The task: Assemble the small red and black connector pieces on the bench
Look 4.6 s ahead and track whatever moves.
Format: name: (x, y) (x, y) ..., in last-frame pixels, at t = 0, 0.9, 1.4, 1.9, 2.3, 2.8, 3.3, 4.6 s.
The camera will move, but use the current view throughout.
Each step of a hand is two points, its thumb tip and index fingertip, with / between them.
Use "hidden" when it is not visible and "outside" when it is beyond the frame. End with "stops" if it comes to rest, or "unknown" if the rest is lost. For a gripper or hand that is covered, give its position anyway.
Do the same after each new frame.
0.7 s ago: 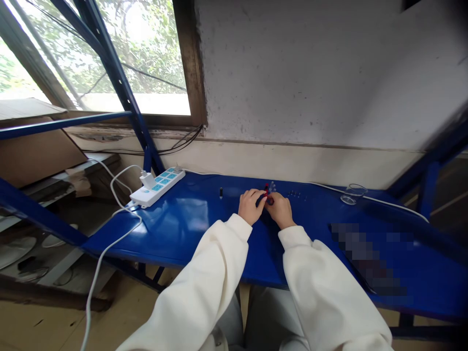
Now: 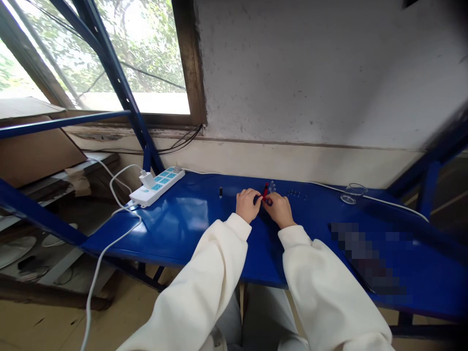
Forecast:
red connector piece: (265, 196) (225, 191) stops
red connector piece: (266, 188) (266, 188) (266, 188) (266, 188) (266, 188) (266, 188) (266, 188) (255, 195)
left hand: (261, 197)/(261, 197) (226, 187)/(226, 187) (226, 188)/(225, 188) (226, 188)/(225, 189) (227, 189)/(225, 189) (245, 186)/(247, 183) (263, 198)/(268, 191) (249, 195)/(250, 196)
right hand: (265, 200)/(266, 203) (263, 201)/(261, 198) (263, 201)/(261, 199) (265, 200)/(264, 199) (274, 202)/(273, 204) (274, 202)/(275, 203) (272, 200)/(275, 199) (262, 202)/(262, 204)

